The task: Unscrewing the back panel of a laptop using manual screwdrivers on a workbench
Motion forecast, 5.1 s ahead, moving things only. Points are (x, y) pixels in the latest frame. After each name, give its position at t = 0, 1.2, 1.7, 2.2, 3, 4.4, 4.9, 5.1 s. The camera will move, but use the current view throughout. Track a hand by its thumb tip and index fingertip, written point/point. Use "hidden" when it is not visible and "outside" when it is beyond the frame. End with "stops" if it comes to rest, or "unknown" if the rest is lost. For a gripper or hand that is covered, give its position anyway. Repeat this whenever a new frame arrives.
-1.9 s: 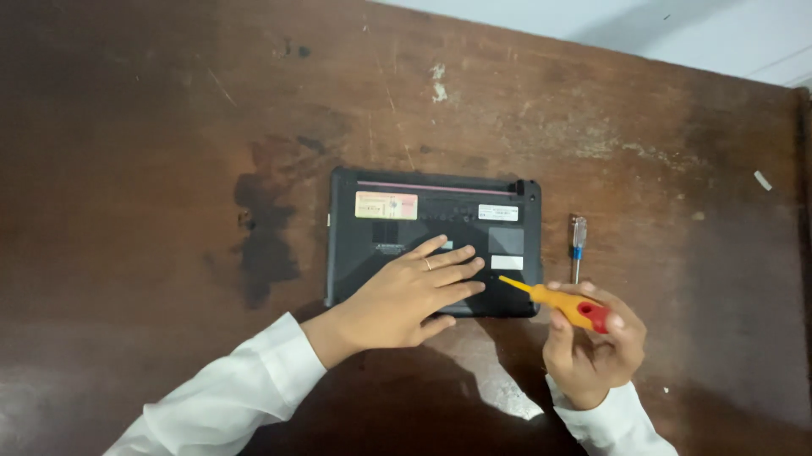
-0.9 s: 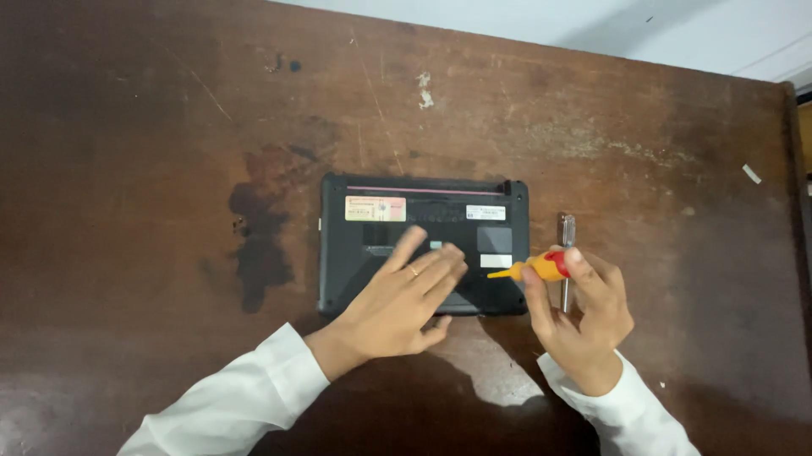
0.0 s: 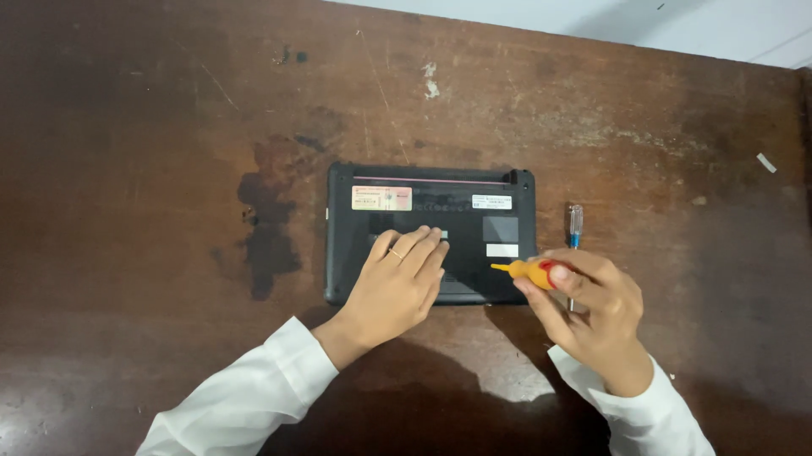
yellow screwdriver with red cap: (527, 270) (543, 262) (538, 268) (574, 263) (538, 290) stops
screwdriver with clear and blue handle: (574, 247) (574, 247) (574, 247) (574, 247) (574, 247) (587, 267) (568, 305) (575, 270)
left hand: (441, 270)/(448, 243) (452, 300)/(451, 260) (454, 303)/(443, 263) (451, 308)/(447, 260) (473, 311)/(450, 259) (480, 289)/(482, 237) (468, 305)/(481, 242) (471, 307)/(482, 245)
right hand: (526, 284)/(542, 267) (571, 276)/(565, 270) (543, 281)/(550, 271) (621, 266)/(635, 258) (569, 255)/(583, 229) (580, 284)/(688, 261) (584, 322)/(564, 312) (572, 296)/(617, 262)

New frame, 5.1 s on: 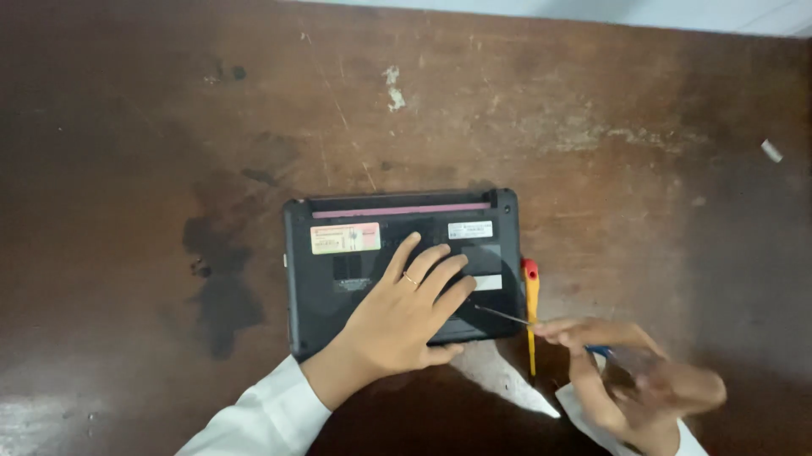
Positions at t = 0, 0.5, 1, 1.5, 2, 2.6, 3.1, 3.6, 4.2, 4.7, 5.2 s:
yellow screwdriver with red cap: (533, 315) (533, 315) (533, 315) (533, 315) (533, 315) (533, 315) (533, 315) (572, 313) (457, 343) (426, 345) (430, 325)
screwdriver with clear and blue handle: (574, 341) (564, 307) (555, 313) (570, 320) (573, 322) (622, 310) (547, 311) (534, 311) stops
left hand: (461, 352)/(469, 285) (457, 355)/(465, 287) (457, 360)/(464, 290) (417, 346)/(429, 291) (407, 347)/(404, 303) (406, 346)/(400, 305) (370, 353)/(386, 336) (384, 357)/(398, 333) (385, 361)/(399, 330) (378, 357)/(391, 334) (378, 363)/(389, 347)
right hand: (571, 356)/(622, 341) (583, 308)/(639, 309) (563, 315)/(632, 323) (582, 316)/(648, 323) (581, 315)/(654, 317) (636, 302)/(705, 259) (533, 309)/(538, 253) (552, 329)/(608, 273) (441, 351)/(479, 369) (410, 352)/(432, 346) (439, 342)/(444, 318)

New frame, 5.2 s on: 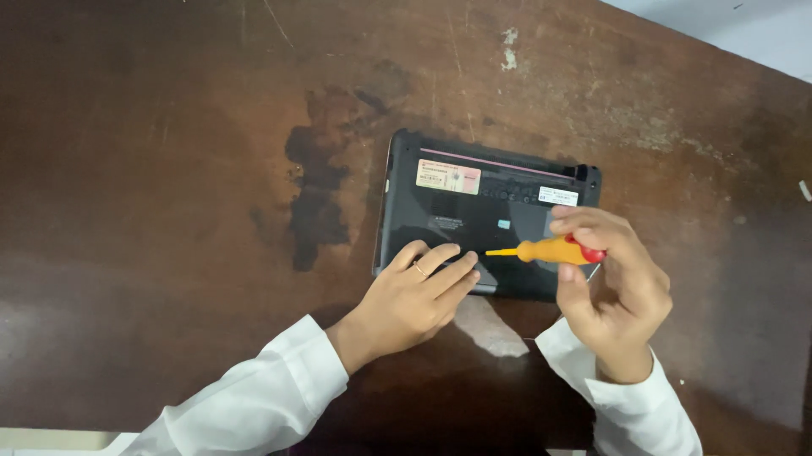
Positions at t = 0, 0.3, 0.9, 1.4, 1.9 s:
yellow screwdriver with red cap: (543, 251) (543, 251) (533, 251) (574, 260) (618, 282)
left hand: (460, 289)/(472, 276) (462, 288)/(468, 279) (462, 291)/(471, 278) (465, 299)/(469, 279) (510, 295)/(493, 245)
right hand: (563, 261)/(574, 239) (563, 263)/(578, 249) (565, 266)/(558, 240) (646, 253)/(655, 279) (639, 253)/(657, 236)

